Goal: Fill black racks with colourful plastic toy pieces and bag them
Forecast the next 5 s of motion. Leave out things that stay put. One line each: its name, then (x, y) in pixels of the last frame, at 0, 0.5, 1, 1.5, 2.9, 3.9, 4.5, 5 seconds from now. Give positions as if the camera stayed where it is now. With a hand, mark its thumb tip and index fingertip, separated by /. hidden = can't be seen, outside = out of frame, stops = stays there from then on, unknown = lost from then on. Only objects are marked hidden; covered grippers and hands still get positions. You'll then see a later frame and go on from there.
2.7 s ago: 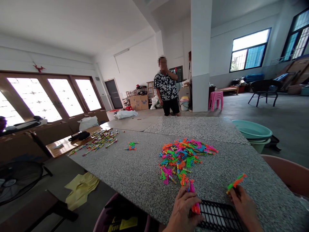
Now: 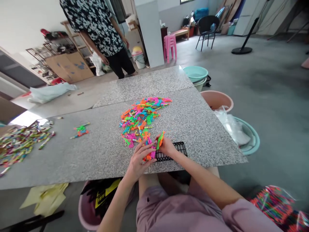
black plastic rack: (168, 152) (166, 152) (162, 152) (162, 148) stops
green and orange toy gun: (160, 140) (154, 141) (151, 142) hidden hidden hidden hidden hidden
green, blue and orange toy gun: hidden hidden (144, 122) (162, 125) (164, 127) (164, 137) (153, 141) (151, 141)
right hand: (156, 145)/(155, 142) (155, 146)/(151, 140) (151, 128)/(141, 120) (176, 124)/(168, 121) (161, 136)/(163, 130) (161, 142)/(159, 141) (154, 146)/(151, 144) (159, 123)/(153, 120)

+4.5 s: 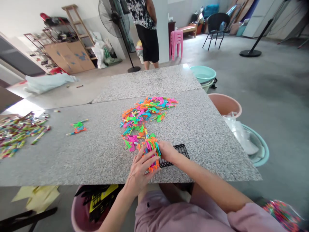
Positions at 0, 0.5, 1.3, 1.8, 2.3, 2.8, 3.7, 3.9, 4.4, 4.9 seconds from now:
green and orange toy gun: (159, 118) (158, 117) (168, 119) (177, 157) (163, 162) (159, 165) hidden hidden hidden hidden
green and blue toy gun: hidden hidden hidden hidden hidden hidden (158, 113) (172, 125) (175, 131) (176, 140)
orange toy gun: hidden hidden hidden hidden hidden hidden hidden (170, 128) (178, 133) (178, 133)
left hand: (157, 167)/(159, 159) (157, 168)/(158, 161) (160, 169)/(165, 162) (160, 167)/(163, 166) (160, 168)/(162, 166) (159, 166)/(166, 155) (161, 168)/(161, 161) (161, 167)/(162, 160) stops
right hand: (158, 152)/(154, 149) (164, 127)/(158, 123) (168, 126)/(170, 124) (168, 164)/(168, 161) (164, 164)/(163, 162) (162, 165)/(159, 161) (163, 119)/(160, 116) (176, 131)/(176, 127) (176, 124)/(176, 125) (172, 149)/(170, 145)

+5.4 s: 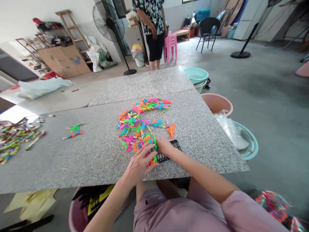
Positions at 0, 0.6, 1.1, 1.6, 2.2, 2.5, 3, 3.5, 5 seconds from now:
orange toy gun: (171, 130) (169, 131) (172, 151) (162, 155) (161, 156) (156, 156) (155, 160) hidden hidden
blue and orange toy gun: (157, 123) (157, 123) (157, 123) (157, 123) (157, 123) (157, 123) (158, 126) (166, 127) (151, 140)
left hand: (157, 162)/(158, 155) (156, 163)/(157, 156) (158, 163)/(158, 157) (157, 163)/(157, 157) (156, 162)/(158, 155) (159, 164)/(162, 148) (157, 161)/(159, 152) (158, 162)/(159, 152) (159, 162)/(161, 155)
right hand: (155, 147)/(153, 146) (169, 124)/(166, 126) (166, 158)/(164, 154) (162, 159)/(164, 158) (162, 161)/(163, 161) (160, 160)/(160, 157) (164, 129)/(163, 130) (167, 134)/(169, 136) (149, 130)/(149, 126)

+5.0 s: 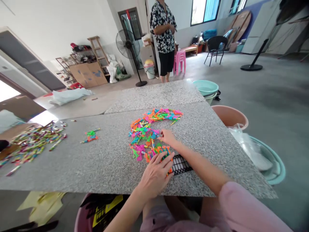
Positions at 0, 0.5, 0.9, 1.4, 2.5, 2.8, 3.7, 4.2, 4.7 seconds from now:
pink and blue toy gun: (156, 134) (173, 138) (186, 157) (195, 149) (205, 153) (202, 156) (226, 162) (234, 169) (231, 170)
left hand: (173, 173)/(175, 166) (169, 159)/(161, 143) (186, 162)/(183, 162) (187, 154)/(191, 156) unknown
right hand: (161, 140)/(161, 135) (179, 149)/(182, 147) (187, 155)/(191, 155) (191, 149)/(194, 152) (205, 148)/(200, 156) (203, 157)/(202, 163) (224, 165)/(217, 160) (231, 177)/(220, 168) (229, 184)/(221, 174)

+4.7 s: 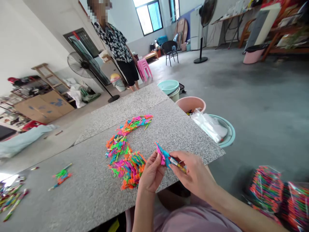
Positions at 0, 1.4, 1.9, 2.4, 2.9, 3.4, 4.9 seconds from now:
pink and blue toy gun: (164, 156) (166, 156) (167, 157) (168, 156) (169, 153) (175, 153) (159, 164)
left hand: (162, 154)/(163, 154) (164, 154)/(163, 151) (164, 154)/(165, 152) (166, 154)/(166, 153) (169, 152)/(168, 151) (175, 153)/(174, 153) (145, 169)/(148, 160)
right hand: (173, 165)/(167, 161) (173, 165)/(167, 158) (176, 166)/(169, 160) (177, 166)/(169, 161) (175, 164)/(172, 159) (179, 153)/(180, 156) (157, 171)/(157, 170)

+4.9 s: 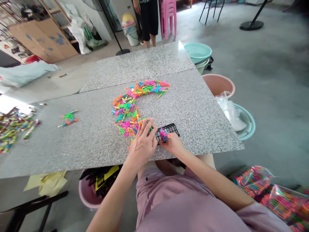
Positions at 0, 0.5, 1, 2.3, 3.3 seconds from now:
blue and pink toy gun: hidden hidden (153, 86) (165, 122) (151, 122)
left hand: (153, 136)/(158, 129) (156, 139)/(158, 128) (157, 140)/(155, 134) (155, 139)/(157, 135) (152, 139)/(155, 138)
right hand: (161, 140)/(161, 140) (159, 142)/(156, 139) (157, 91)/(153, 88) (160, 129)/(158, 126) (155, 102)/(155, 98)

